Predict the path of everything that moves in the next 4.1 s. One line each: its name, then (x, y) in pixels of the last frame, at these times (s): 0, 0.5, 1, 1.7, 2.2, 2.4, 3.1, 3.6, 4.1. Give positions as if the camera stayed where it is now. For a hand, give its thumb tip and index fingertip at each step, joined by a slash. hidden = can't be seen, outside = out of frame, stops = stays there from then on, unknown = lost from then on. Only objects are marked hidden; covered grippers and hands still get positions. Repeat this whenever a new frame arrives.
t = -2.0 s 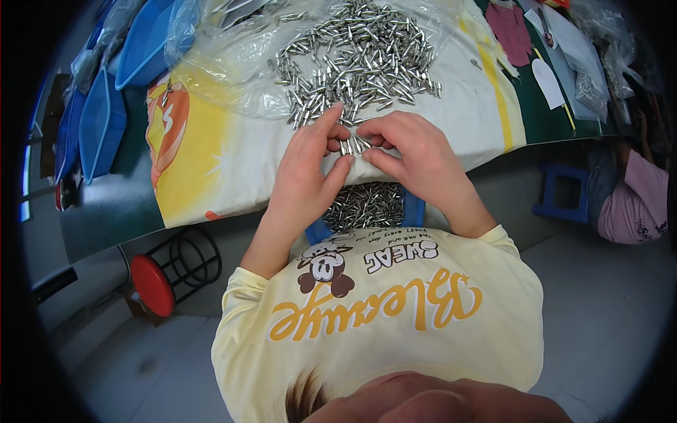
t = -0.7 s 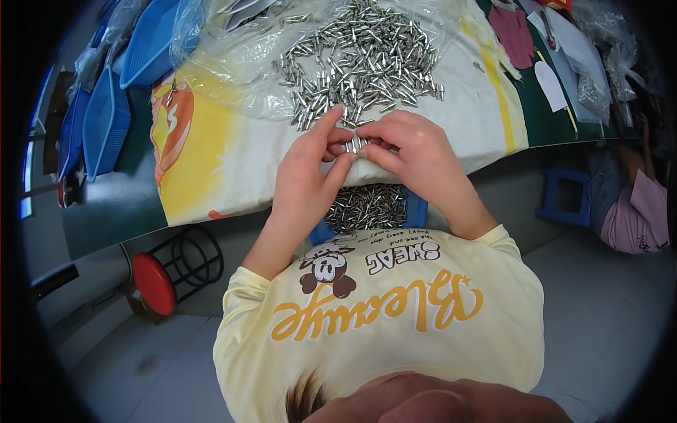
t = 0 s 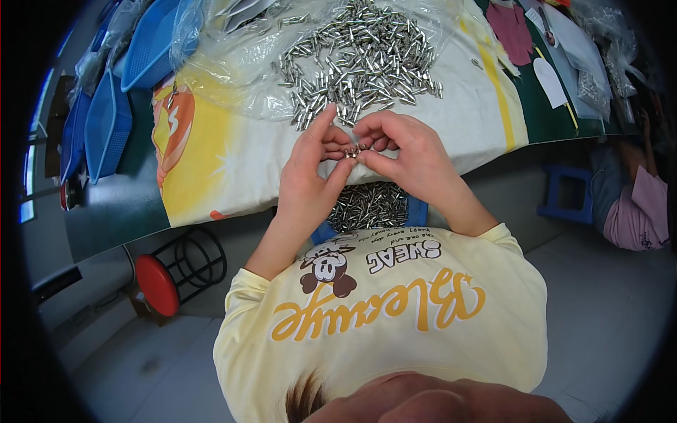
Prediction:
bunch of small silver metal parts: hidden hidden (347, 120) (350, 141) (350, 145) (350, 145) (368, 142) (361, 147) (351, 146)
left hand: (350, 162)/(331, 106) (351, 163)/(330, 104) (336, 145)/(331, 94) (338, 153)/(340, 107) (335, 161)/(332, 113) (326, 158)/(320, 107) (365, 161)/(361, 108) (342, 166)/(329, 107) (347, 160)/(329, 106)
right hand: (364, 155)/(359, 133) (366, 157)/(359, 128) (362, 143)/(362, 119) (360, 150)/(368, 139) (369, 157)/(368, 143) (372, 152)/(368, 139) (386, 149)/(380, 126) (373, 155)/(366, 134) (364, 152)/(362, 135)

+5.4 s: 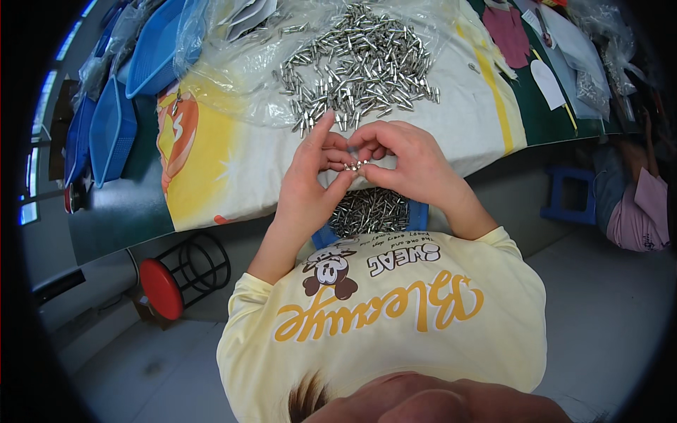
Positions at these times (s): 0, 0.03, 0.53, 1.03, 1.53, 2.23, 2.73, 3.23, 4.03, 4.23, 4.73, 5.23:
bunch of small silver metal parts: hidden hidden (348, 126) (352, 150) (354, 147) (357, 150) (343, 151) (338, 149) (351, 152) (350, 152) (351, 148) (355, 155)
left hand: (349, 173)/(325, 111) (348, 176)/(325, 112) (343, 151)/(332, 96) (330, 162)/(329, 111) (347, 156)/(343, 113) (341, 161)/(346, 115) (338, 167)/(327, 109) (324, 168)/(316, 110) (348, 162)/(329, 108) (346, 163)/(323, 106) (346, 156)/(319, 98) (347, 164)/(324, 106)
right hand: (366, 172)/(356, 144) (367, 175)/(356, 147) (362, 144)/(355, 117) (369, 151)/(369, 140) (373, 151)/(381, 141) (370, 157)/(370, 143) (358, 160)/(356, 143) (360, 162)/(353, 140) (363, 152)/(360, 137) (359, 156)/(360, 141) (361, 151)/(353, 125) (363, 160)/(352, 131)

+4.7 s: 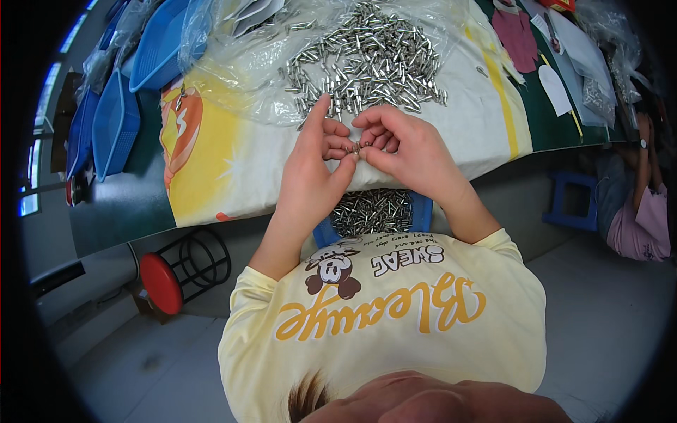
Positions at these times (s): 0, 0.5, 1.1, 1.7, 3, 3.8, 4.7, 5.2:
bunch of small silver metal parts: (357, 148) (360, 155) (365, 175) hidden hidden hidden hidden hidden
bunch of small silver metal parts: hidden hidden hidden (345, 135) (356, 151) (360, 147) (363, 154) (361, 153)
left hand: (351, 156)/(325, 97) (352, 164)/(331, 105) (354, 182)/(338, 119) (345, 149)/(333, 95) (332, 165)/(330, 120) (337, 164)/(341, 126) (351, 166)/(347, 127) (358, 167)/(356, 118)
right hand: (366, 152)/(358, 125) (368, 161)/(358, 132) (374, 175)/(361, 143) (362, 144)/(360, 124) (390, 153)/(391, 137) (386, 143)/(381, 131) (375, 168)/(372, 148) (376, 163)/(380, 148)

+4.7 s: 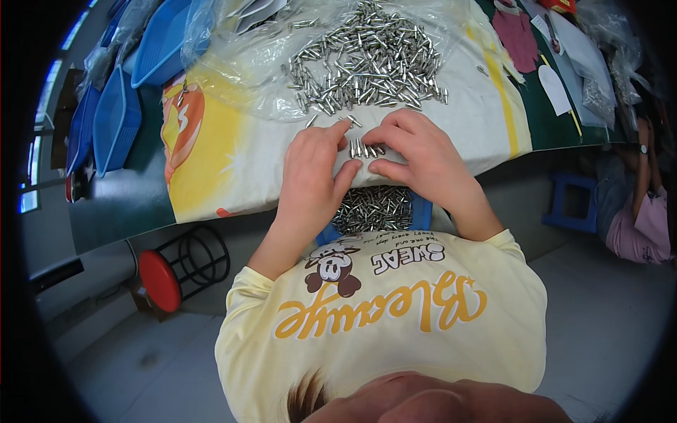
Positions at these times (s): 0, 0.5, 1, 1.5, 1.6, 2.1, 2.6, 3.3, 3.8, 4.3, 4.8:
bunch of small silver metal parts: (365, 150) (363, 150) (351, 151) (360, 150) (366, 149) (371, 150) (371, 148) (369, 148) (366, 151) (370, 154) (373, 160)
left hand: (353, 163)/(350, 123) (360, 163)/(359, 115) (337, 168)/(326, 112) (352, 165)/(349, 112) (360, 166)/(358, 112) (369, 163)/(365, 110) (369, 161)/(363, 108) (367, 164)/(358, 108) (360, 161)/(357, 114) (363, 165)/(346, 103) (362, 168)/(352, 105)
right hand: (377, 165)/(374, 144) (378, 160)/(382, 145) (362, 164)/(362, 143) (371, 162)/(371, 141) (378, 159)/(376, 137) (387, 155)/(383, 138) (387, 154)/(381, 139) (387, 156)/(381, 134) (379, 156)/(383, 142) (377, 161)/(379, 143) (378, 165)/(378, 141)

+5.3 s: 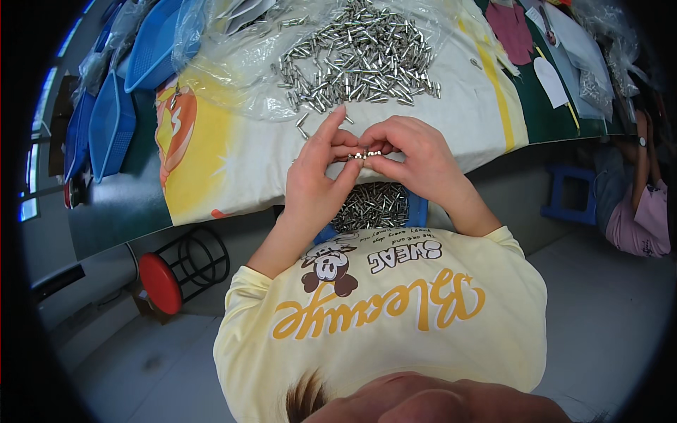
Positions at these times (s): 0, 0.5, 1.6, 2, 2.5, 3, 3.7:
bunch of small silver metal parts: hidden hidden (344, 131) (356, 142) (349, 143) (355, 144) (347, 143)
left hand: (352, 165)/(337, 108) (359, 165)/(329, 119) (339, 145)/(325, 95) (343, 151)/(347, 108) (347, 159)/(337, 106) (320, 168)/(317, 155) (342, 156)/(333, 123)
right hand: (368, 162)/(369, 142) (371, 163)/(375, 152) (358, 140)/(361, 127) (367, 152)/(379, 139) (379, 145)/(371, 133) (357, 157)/(353, 139) (358, 155)/(358, 138)

